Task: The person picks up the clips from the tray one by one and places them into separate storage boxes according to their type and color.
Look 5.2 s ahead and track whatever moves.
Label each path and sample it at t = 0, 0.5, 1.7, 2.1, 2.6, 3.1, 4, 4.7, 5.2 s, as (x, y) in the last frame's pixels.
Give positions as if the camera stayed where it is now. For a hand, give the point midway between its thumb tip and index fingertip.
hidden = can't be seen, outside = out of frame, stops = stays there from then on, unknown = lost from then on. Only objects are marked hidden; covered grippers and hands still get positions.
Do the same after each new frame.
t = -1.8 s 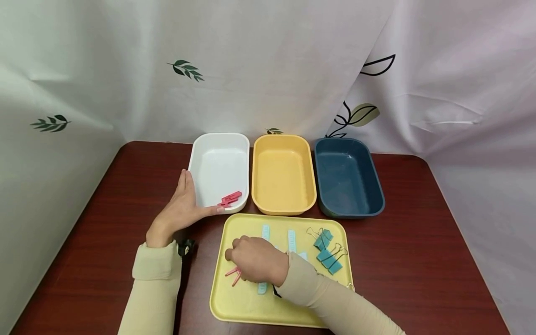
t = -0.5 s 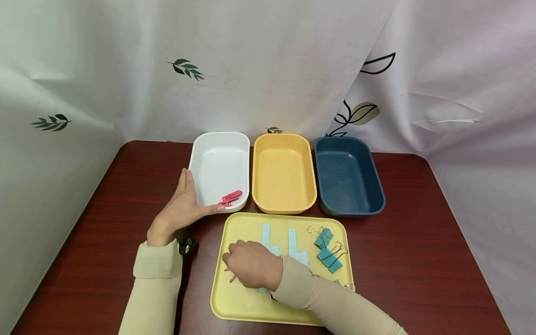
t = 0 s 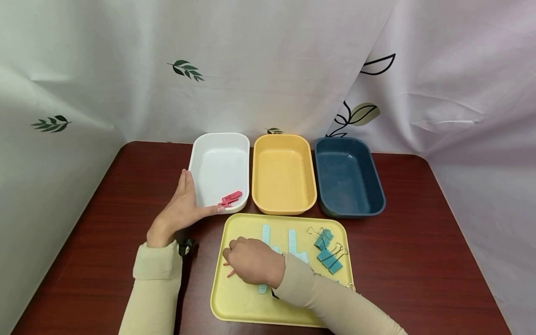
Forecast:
pink clothespin: (232, 268) (231, 263) (234, 240) (234, 232) (231, 223) (229, 211) (231, 192) (227, 184) (225, 181)
right hand: (229, 268) (230, 263) (230, 241) (227, 233) (224, 223) (223, 212) (226, 193) (223, 184) (221, 181)

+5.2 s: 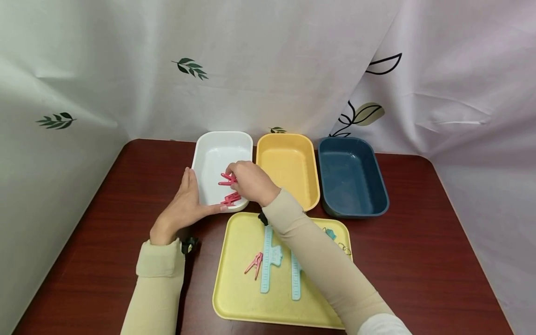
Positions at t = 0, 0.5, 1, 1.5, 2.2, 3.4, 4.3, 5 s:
right hand: (224, 180) (219, 181) (220, 182) (224, 182) (223, 182) (222, 185) (231, 201) (231, 221)

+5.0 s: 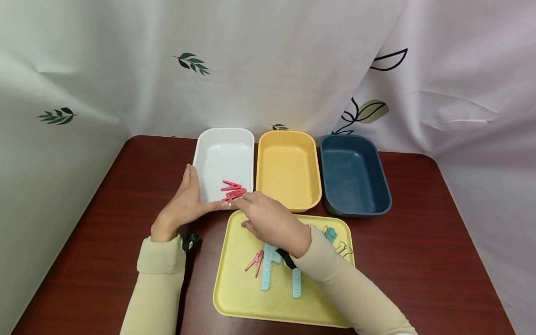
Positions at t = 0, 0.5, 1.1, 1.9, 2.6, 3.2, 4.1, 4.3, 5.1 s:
pink clothespin: (256, 262) (256, 262) (256, 262) (256, 262) (254, 265) (250, 261) (249, 258) (248, 257) (247, 252)
right hand: (232, 219) (235, 232) (240, 242) (243, 256) (247, 264) (241, 266) (243, 259) (242, 258) (241, 251)

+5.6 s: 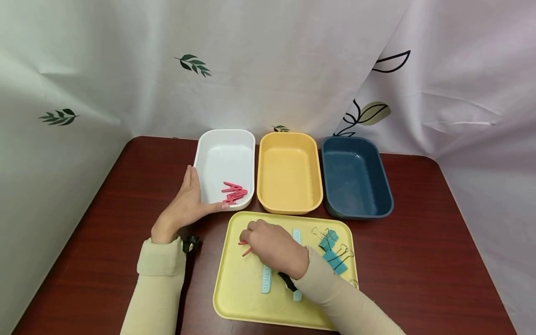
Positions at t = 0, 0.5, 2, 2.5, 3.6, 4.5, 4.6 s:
pink clothespin: (247, 248) (246, 240) (238, 209) (236, 199) (232, 178) (229, 164) (230, 163)
right hand: (241, 247) (240, 239) (231, 210) (230, 199) (227, 178) (223, 163) (223, 162)

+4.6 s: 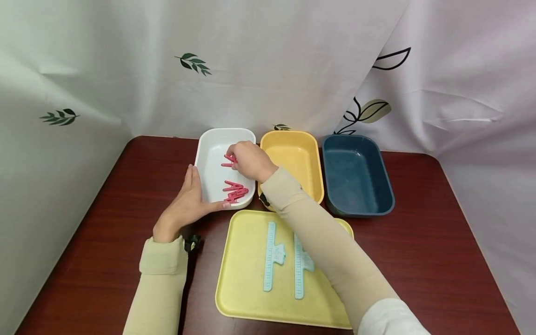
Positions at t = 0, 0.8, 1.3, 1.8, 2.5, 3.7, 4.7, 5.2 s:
pink clothespin: (230, 162) (228, 166) (226, 167) (231, 172) (236, 177) stops
right hand: (224, 161) (223, 164) (224, 166) (226, 168) (221, 166) (224, 172) (247, 197) (255, 213)

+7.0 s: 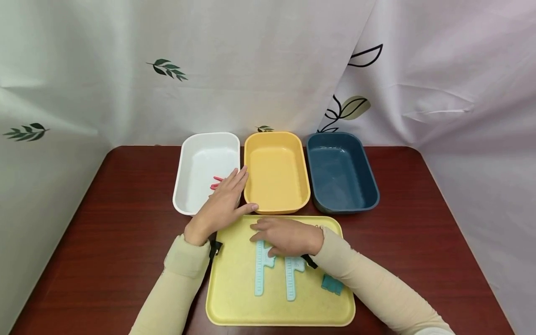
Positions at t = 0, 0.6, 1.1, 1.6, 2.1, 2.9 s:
right hand: (255, 251) (257, 252) (256, 253) (258, 237) (266, 240) (272, 238)

